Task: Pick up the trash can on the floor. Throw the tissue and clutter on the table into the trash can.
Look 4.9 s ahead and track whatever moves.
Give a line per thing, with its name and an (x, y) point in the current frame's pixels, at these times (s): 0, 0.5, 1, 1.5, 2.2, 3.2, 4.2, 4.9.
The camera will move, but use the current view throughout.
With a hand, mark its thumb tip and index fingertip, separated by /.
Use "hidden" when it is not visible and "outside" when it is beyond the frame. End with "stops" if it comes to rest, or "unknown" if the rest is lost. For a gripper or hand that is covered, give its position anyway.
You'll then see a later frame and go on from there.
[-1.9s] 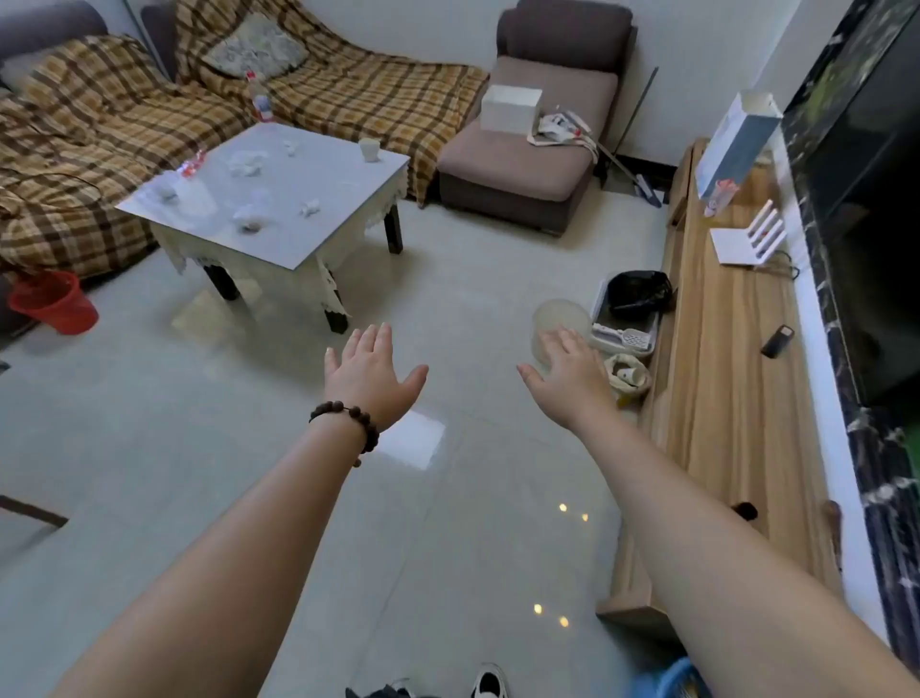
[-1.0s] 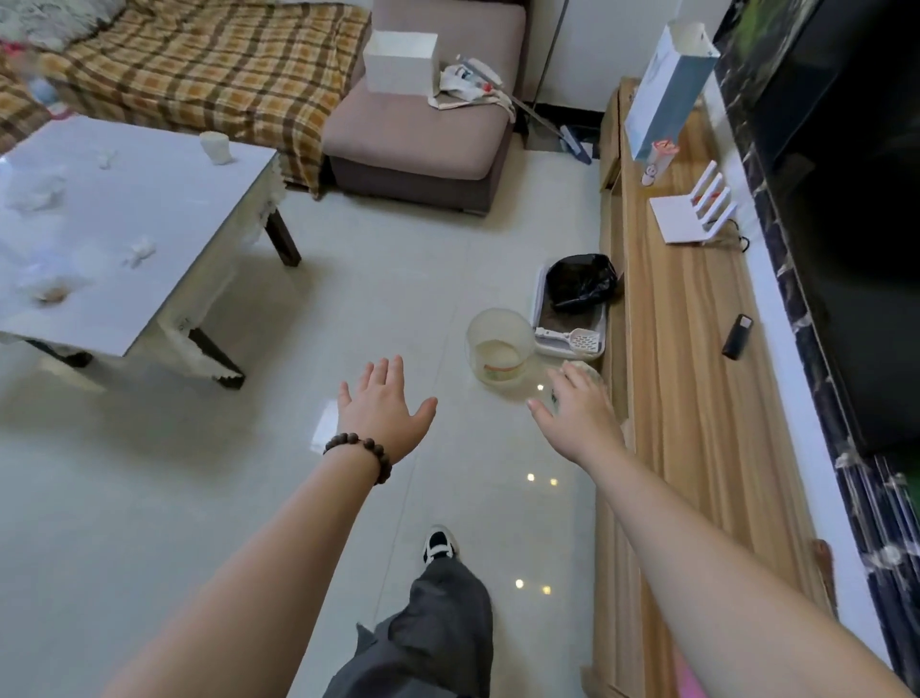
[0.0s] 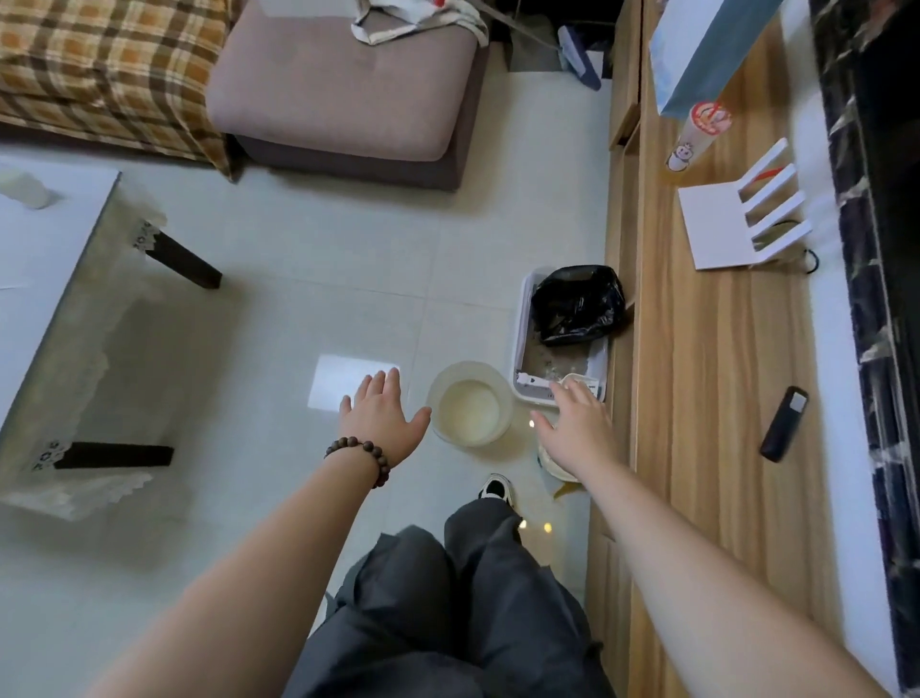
translucent plastic bucket: (470, 404) (470, 404) (471, 405) (462, 334) (312, 317) outside outside outside
left hand: (423, 402)/(390, 365) (444, 378)/(422, 361) (431, 400)/(428, 396) (394, 333)/(400, 333) (203, 354)/(226, 377) outside outside outside
right hand: (534, 408)/(552, 379) (513, 386)/(526, 369) (511, 408)/(512, 391) (522, 322)/(509, 300) (371, 240)/(350, 237) outside outside outside

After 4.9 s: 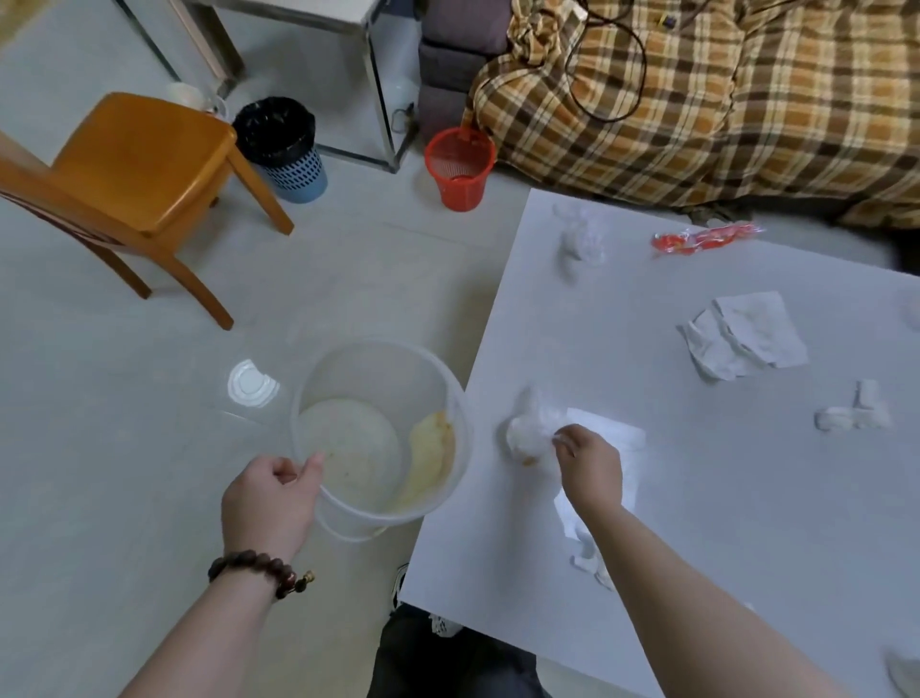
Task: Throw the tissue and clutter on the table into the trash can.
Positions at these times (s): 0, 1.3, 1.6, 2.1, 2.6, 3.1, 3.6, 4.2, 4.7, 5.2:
translucent plastic bucket: (379, 432) (479, 432) (505, 479) (518, 546) (660, 584) (663, 578) (700, 565) (800, 602) (885, 646) outside
stained tissue wad in clear plastic: (530, 435) (469, 456) (503, 493) (503, 552) (562, 567) (622, 582) (660, 566) (729, 593) (796, 620) outside
small crumpled tissue: (592, 564) (592, 564) (593, 556) (615, 543) (601, 558) (603, 575) (647, 565) (697, 590) (785, 622) outside
thin white paper strip: (750, 632) (750, 632) (750, 632) (750, 632) (750, 632) (750, 632) (736, 623) (772, 632) outside outside
left hand: (314, 448)/(301, 473) (419, 449)/(394, 466) (457, 528)/(424, 548) (476, 610)/(443, 624) (592, 637)/(560, 648) (632, 627)/(572, 624) (672, 626)/(621, 623) (727, 658)/(693, 668) (843, 689)/(781, 688) outside
right hand: (562, 438)/(554, 446) (615, 580)/(630, 550) (614, 598)/(608, 543) (642, 573)/(635, 549) (635, 623)/(634, 544) (778, 659)/(789, 631) (756, 636)/(750, 637) (759, 635)/(765, 620) outside outside

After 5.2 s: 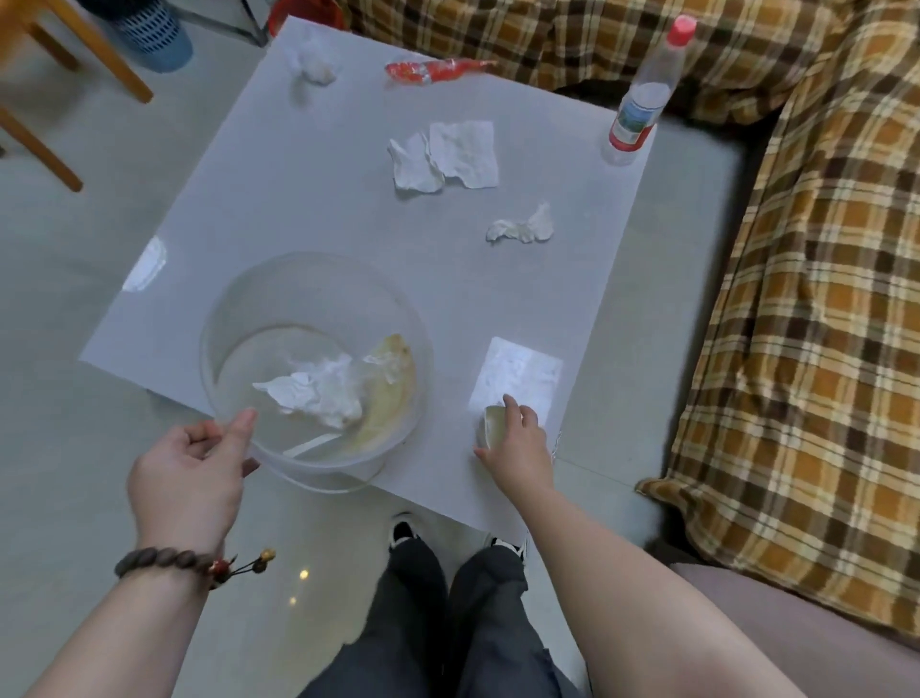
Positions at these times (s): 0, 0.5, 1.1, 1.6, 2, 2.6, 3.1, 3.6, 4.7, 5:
translucent plastic bucket: (315, 366) (343, 366) (380, 362) (429, 282) (498, 259) (433, 222) (415, 172) (419, 224) (550, 70) (543, 86)
small crumpled tissue: (292, 390) (306, 391) (320, 392) (412, 341) (508, 319) (458, 272) (426, 206) (426, 250) hidden hidden
thin white paper strip: (312, 445) (336, 444) hidden hidden hidden hidden hidden hidden hidden hidden
white paper cup: (496, 426) (492, 357) (357, 430) (451, 359) (536, 316) (483, 271) (459, 212) (463, 252) (569, 122) (563, 135)
twisted white tissue: (522, 227) (522, 227) (522, 227) (522, 227) (522, 227) (522, 227) (522, 227) (518, 233) (524, 93) (516, 109)
left hand: (248, 405)/(236, 431) (280, 401)/(267, 432) (289, 387)/(278, 410) (338, 326)/(347, 359) (451, 308)/(429, 344) (421, 263)/(415, 319) (409, 205)/(412, 252) (423, 260)/(426, 296) (532, 97)/(534, 142) (529, 113)/(530, 147)
right hand: (482, 445)/(508, 399) (479, 368)/(507, 316) (399, 401)/(426, 319) (712, 449)/(757, 408) (856, 388)/(870, 351) (721, 227)/(709, 192) (575, 201)/(551, 177) (549, 218)/(519, 218) outside (669, 57)/(646, 36)

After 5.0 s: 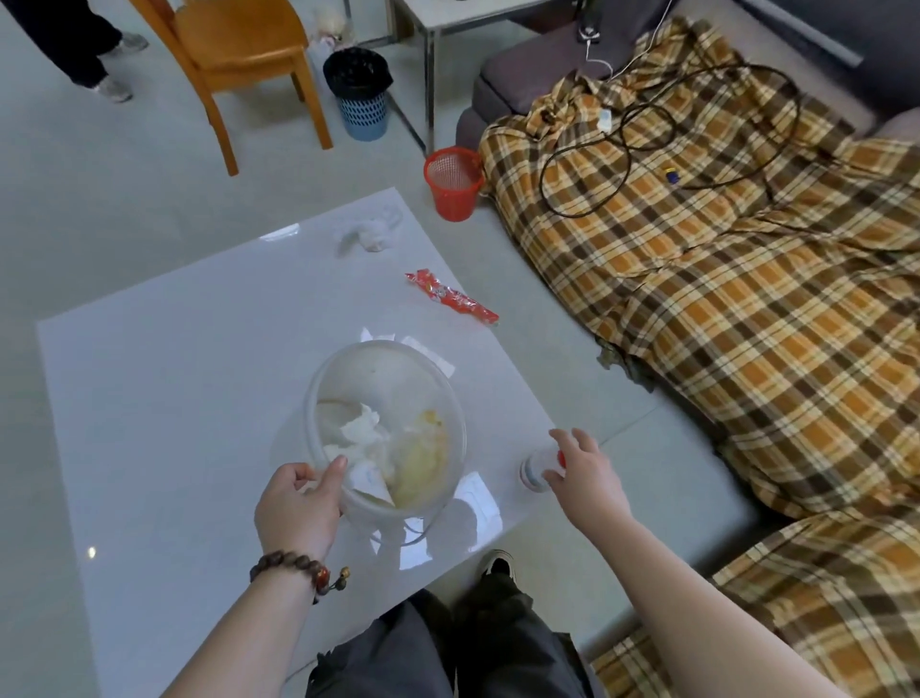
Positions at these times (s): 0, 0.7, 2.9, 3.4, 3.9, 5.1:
translucent plastic bucket: (385, 430) (395, 438) (395, 475) (417, 464) (466, 428) (513, 382)
white paper cup: (369, 482) (382, 488) (438, 450) (455, 427) (486, 386) (543, 349)
plastic bottle with red cap: (543, 468) (409, 416) (380, 485) (405, 479) (457, 450) (484, 413)
flat white tissue sheets: (410, 351) (410, 351) (410, 351) (410, 351) (405, 378) (536, 401)
left hand: (340, 451)/(324, 476) (348, 463)/(336, 486) (439, 511)/(448, 538) (468, 476)/(487, 476) (522, 416)/(531, 413) (571, 381)/(582, 381)
right hand: (549, 467)/(552, 430) (437, 419)/(441, 392) (490, 277)/(462, 267) (411, 329)/(383, 330) (394, 363)/(383, 370) (477, 313)/(442, 337)

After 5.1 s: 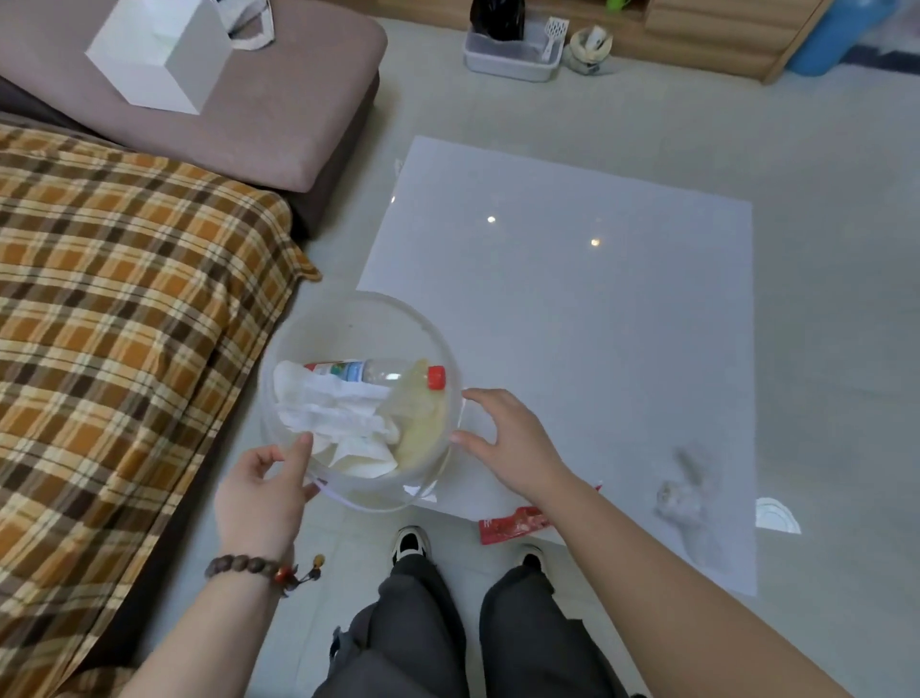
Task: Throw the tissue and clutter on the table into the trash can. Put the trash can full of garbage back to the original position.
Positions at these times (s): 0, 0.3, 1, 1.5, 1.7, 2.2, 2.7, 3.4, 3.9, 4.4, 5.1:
translucent plastic bucket: (361, 394) (345, 450) (377, 541) (468, 489) (504, 489) (553, 488) (523, 478) (562, 476) (603, 505) (717, 534) outside
white paper cup: (362, 456) (378, 511) (420, 595) (489, 559) (518, 565) (548, 574) (537, 552) (570, 554) (614, 592) (685, 622) outside
plastic bottle with red cap: (377, 376) (361, 428) (390, 512) (486, 462) (510, 467) (557, 467) (527, 460) (564, 460) (624, 487) (750, 534) outside
flat white tissue sheets: (333, 407) (328, 472) (361, 562) (435, 524) (455, 515) (520, 510) (507, 507) (547, 505) (595, 525) (693, 548) outside
red snack wrapper: (517, 522) (524, 524) (519, 489) (428, 478) (467, 486) (482, 522) (494, 526) (529, 525) (574, 541) (660, 561) outside
crumpled clear plastic bag: (681, 504) (681, 504) (681, 504) (681, 504) (681, 504) (681, 504) (681, 504) (675, 437) (561, 460) (688, 465) outside
left hand: (305, 430)/(303, 457) (312, 511)/(318, 539) (346, 617)/(360, 636) (441, 560)/(430, 582) (469, 557)/(461, 583) (516, 548)/(504, 574) (495, 528)/(489, 554) (533, 528)/(520, 552) (540, 563)/(540, 591) (614, 543)/(603, 568) outside
right hand: (450, 431)/(461, 390) (544, 513)/(541, 474) (570, 486)/(568, 486) (497, 498)/(501, 489) (505, 527)/(508, 493) (540, 542)/(519, 544) (667, 500)/(663, 460) (681, 445)/(684, 412) (657, 497)/(658, 431) (851, 551)/(807, 556) outside

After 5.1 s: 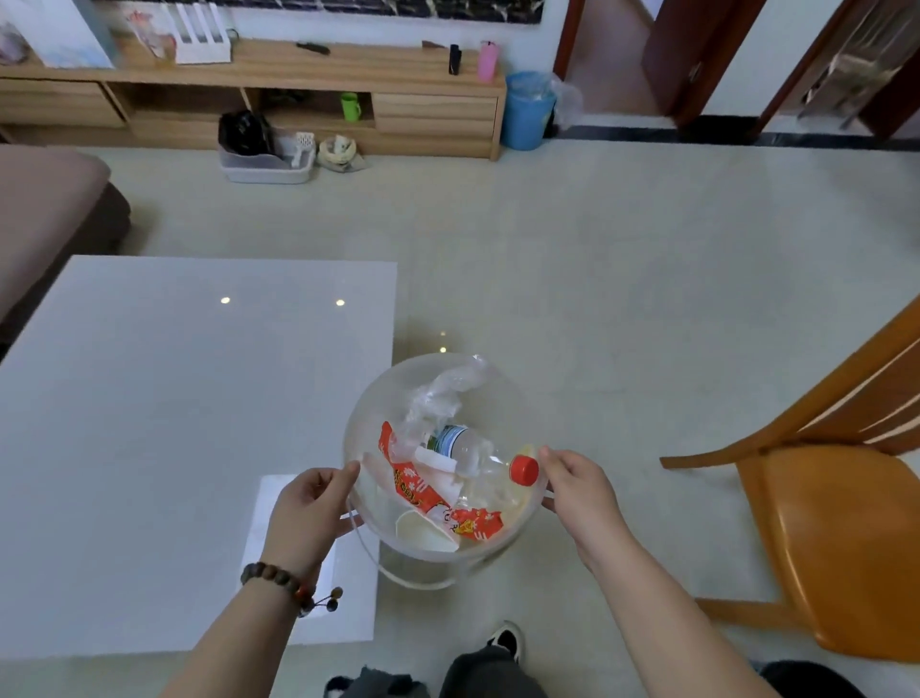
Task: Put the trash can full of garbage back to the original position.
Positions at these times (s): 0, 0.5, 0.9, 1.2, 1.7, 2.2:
translucent plastic bucket: (446, 458) (489, 331) (460, 184) (440, 117) (412, 47) (381, 37)
white paper cup: (425, 531) (485, 386) (456, 220) (436, 150) (413, 67) (374, 49)
plastic bottle with red cap: (479, 453) (513, 326) (476, 179) (453, 117) (423, 44) (389, 35)
flat white tissue sheets: (433, 471) (480, 344) (452, 193) (432, 127) (408, 52) (375, 39)
red snack wrapper: (428, 498) (482, 364) (451, 206) (432, 138) (410, 59) (374, 44)
crumpled clear plastic bag: (441, 394) (478, 280) (445, 137) (427, 77) (400, 13) (372, 14)
left hand: (354, 465)/(354, 491) (421, 337)/(425, 364) (406, 191)/(407, 211) (393, 125)/(392, 138) (376, 50)/(377, 60) (351, 37)/(351, 45)
right hand: (539, 446)/(527, 474) (560, 312)/(551, 336) (512, 168)/(508, 189) (486, 107)/(479, 117) (446, 37)/(448, 55) (411, 35)/(407, 39)

